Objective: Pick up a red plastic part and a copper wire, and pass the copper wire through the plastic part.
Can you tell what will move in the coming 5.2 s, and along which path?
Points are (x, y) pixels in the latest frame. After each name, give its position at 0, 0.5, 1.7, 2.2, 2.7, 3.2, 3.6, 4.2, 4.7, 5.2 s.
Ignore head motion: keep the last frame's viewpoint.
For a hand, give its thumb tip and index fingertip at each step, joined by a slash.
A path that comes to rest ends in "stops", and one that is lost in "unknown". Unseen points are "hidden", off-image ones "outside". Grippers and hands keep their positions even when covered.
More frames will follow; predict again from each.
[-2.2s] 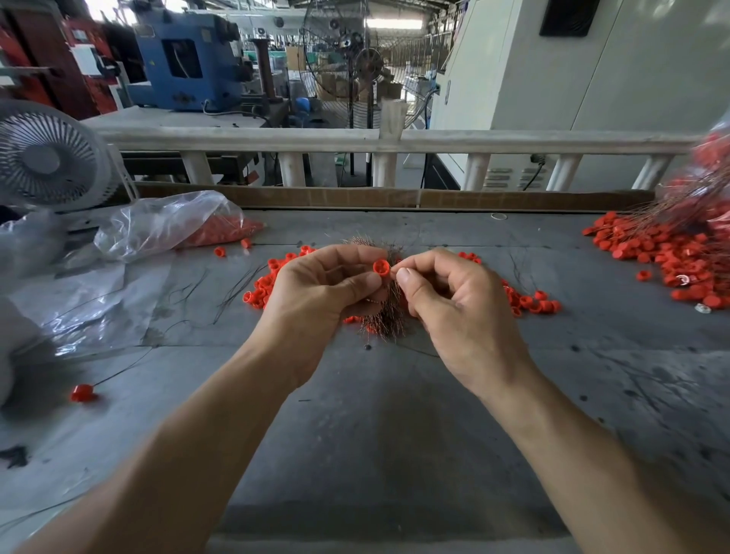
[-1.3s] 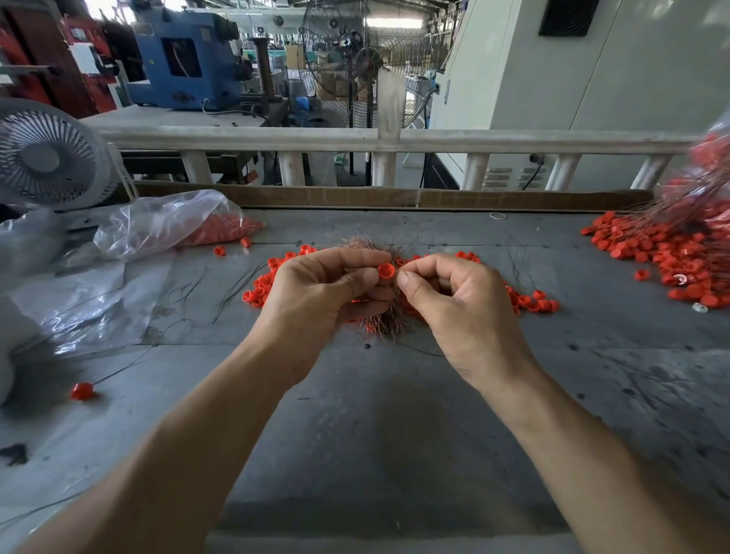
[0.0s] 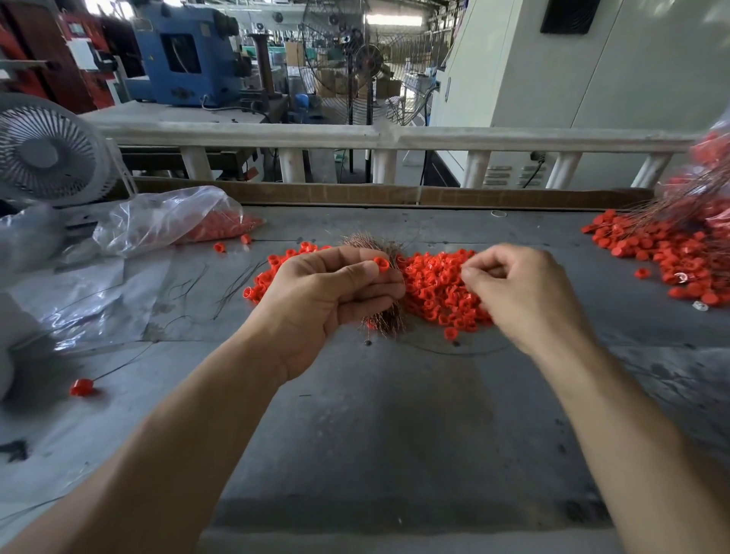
red plastic cap: (381, 264) (385, 268) (399, 277) (400, 275) (397, 274) (393, 276) (399, 271) (397, 275) (393, 271) (399, 272)
small red plastic insert: (451, 334) hidden (406, 267) (403, 271) (398, 271) (394, 272) (401, 269) (398, 273) (394, 270) (401, 271)
left hand: (376, 269)/(384, 261) (380, 272)/(387, 266) (393, 281)/(405, 277) (397, 280)/(403, 273) (391, 283)/(398, 275) (388, 284)/(396, 279) (392, 283)/(399, 275) (390, 283)/(398, 275) (385, 276)/(399, 280) (385, 274)/(403, 285)
right hand: (464, 272)/(462, 278) (440, 338)/(451, 332) (409, 271)/(404, 264) (406, 275)/(409, 272) (402, 280)/(403, 275) (400, 286)/(401, 275) (409, 276)/(410, 275) (405, 279)/(403, 278) (396, 277)/(396, 270) (404, 271)/(408, 272)

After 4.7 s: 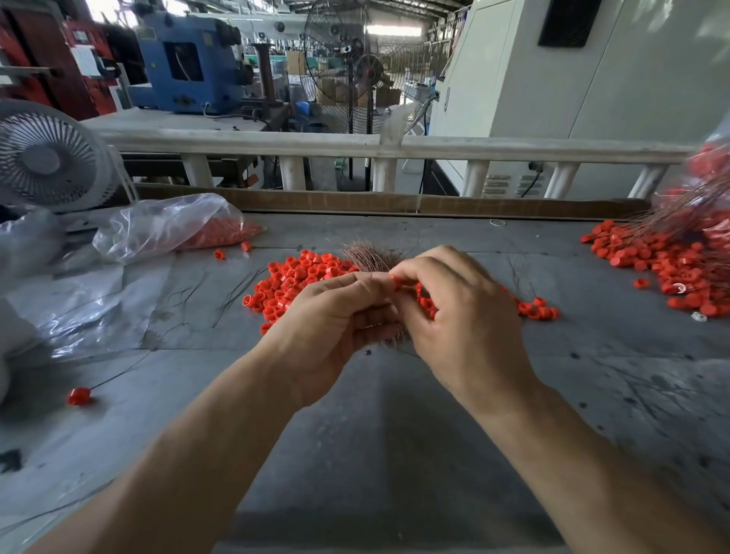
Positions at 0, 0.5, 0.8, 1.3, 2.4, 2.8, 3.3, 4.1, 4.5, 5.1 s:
red plastic cap: (395, 281) (401, 282) (402, 281) (400, 285) (392, 277) (385, 287) (384, 309) hidden hidden hidden
thin copper wire: hidden hidden hidden hidden (366, 305) (318, 255) (337, 263) hidden hidden hidden
left hand: (386, 286)/(400, 289) (386, 283)/(404, 295) (388, 281)/(404, 296) (389, 284)/(401, 300) (375, 271)/(385, 272) (373, 279)/(372, 283) (345, 263)/(347, 267) (339, 274)/(350, 274) (343, 278)/(352, 283) (355, 301)/(359, 302)
right hand: (397, 287)/(397, 279) (406, 281)/(410, 282) (406, 279)/(411, 282) (399, 285)/(412, 290) (389, 282)/(390, 264) (386, 295)/(383, 281) (385, 316)/(375, 306) (560, 297)/(557, 299) (557, 309)/(554, 312) (411, 347)/(422, 343)

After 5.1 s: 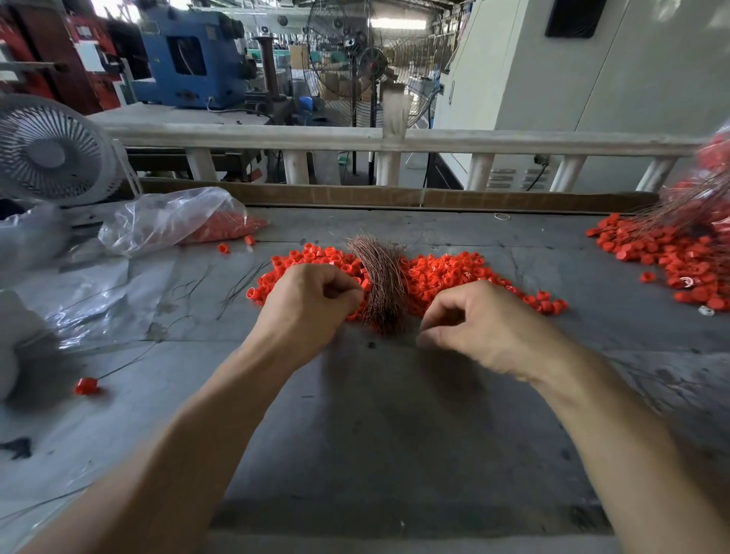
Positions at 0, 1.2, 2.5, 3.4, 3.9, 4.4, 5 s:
thin copper wire: (456, 353) (405, 318) (428, 325) (449, 377) (415, 290) (408, 282) (402, 281)
left hand: (357, 294)/(361, 295) (390, 299)/(390, 297) (336, 275)/(340, 278) (338, 301)/(339, 295) (379, 275)/(377, 262) (389, 285)/(397, 263) (389, 287)/(389, 266)
right hand: (413, 339)/(423, 336) (411, 324)/(417, 320) (410, 294)/(412, 307) (397, 304)/(398, 316) (410, 269)/(409, 277) (406, 276)/(404, 283) (402, 280)/(403, 288)

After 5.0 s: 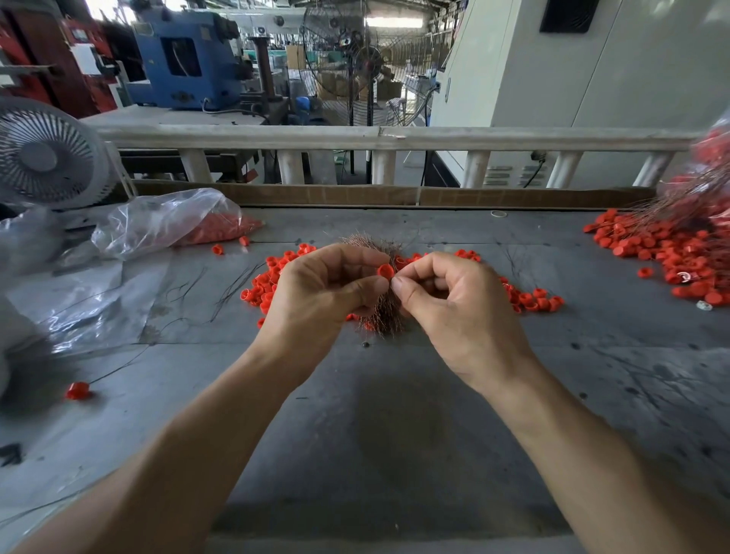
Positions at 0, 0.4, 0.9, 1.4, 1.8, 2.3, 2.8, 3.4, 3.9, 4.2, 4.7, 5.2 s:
thin copper wire: (397, 280) (400, 280) (397, 287) (402, 281) (392, 292) (389, 312) (390, 313) (393, 324) (392, 330) (392, 330) (388, 335) (383, 332)
small red plastic insert: hidden hidden hidden hidden hidden hidden hidden (414, 267) (410, 268) (405, 268) (394, 274) (389, 276)
left hand: (383, 286)/(382, 265) (378, 280)/(386, 264) (377, 286)/(389, 263) (376, 276)/(385, 266) (382, 277)/(383, 269) (375, 275)/(375, 270) (378, 278)/(378, 273) (390, 280)/(385, 274) stops
right hand: (396, 279)/(396, 287) (398, 278)/(399, 288) (398, 284)/(399, 293) (406, 281)/(389, 278) (400, 297)/(384, 287) (462, 298)/(469, 304) (435, 318)/(444, 319) (417, 272)/(411, 256) (420, 261)/(415, 258) (412, 272)/(405, 260) (399, 277)/(392, 269) (398, 281)/(390, 271)

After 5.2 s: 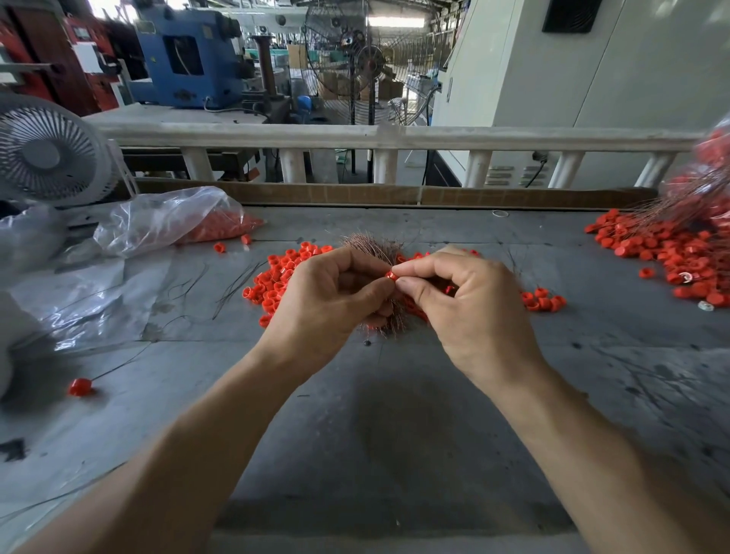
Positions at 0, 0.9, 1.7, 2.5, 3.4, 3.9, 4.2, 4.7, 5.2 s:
thin copper wire: (384, 331) (373, 312) (370, 314) (369, 310) (337, 229) (321, 247) (348, 259) hidden hidden
left hand: (387, 287)/(389, 277) (378, 269)/(396, 278) (383, 278)/(394, 279) (380, 272)/(393, 273) (361, 258)/(368, 256) (338, 255)/(341, 260) (334, 246)/(347, 256) (328, 270)/(340, 273) (335, 286)/(340, 287)
right hand: (400, 280)/(392, 270) (391, 277)/(396, 268) (396, 277)/(395, 268) (390, 272)/(394, 247) (369, 286)/(369, 262) (374, 288)/(370, 282) (408, 271)/(408, 263) (537, 285)/(550, 295) (501, 258)/(500, 261)

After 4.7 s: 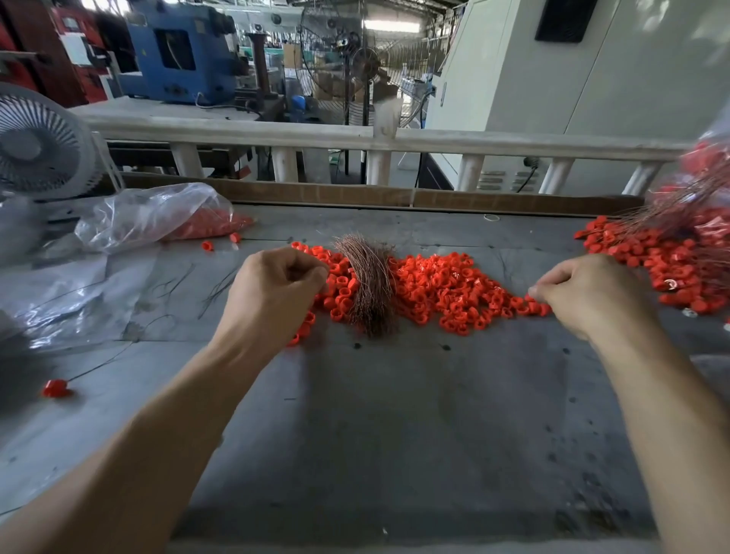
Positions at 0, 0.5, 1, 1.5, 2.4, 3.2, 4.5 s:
red plastic cap: hidden hidden hidden hidden (348, 280) (372, 258) (381, 265)
thin copper wire: hidden hidden hidden hidden (378, 268) (390, 261) (394, 286)
left hand: (319, 271)/(330, 274) (325, 287)/(331, 289) (344, 313)/(335, 307) (339, 309)/(330, 302) (347, 286)/(348, 273) (365, 273)/(373, 250) (369, 273)/(383, 257)
right hand: (527, 290)/(540, 300) (493, 262)/(492, 265) (385, 310)/(390, 302) (367, 309)/(356, 293) (389, 260)/(383, 257) (397, 263)/(390, 251) (393, 271)/(388, 272)

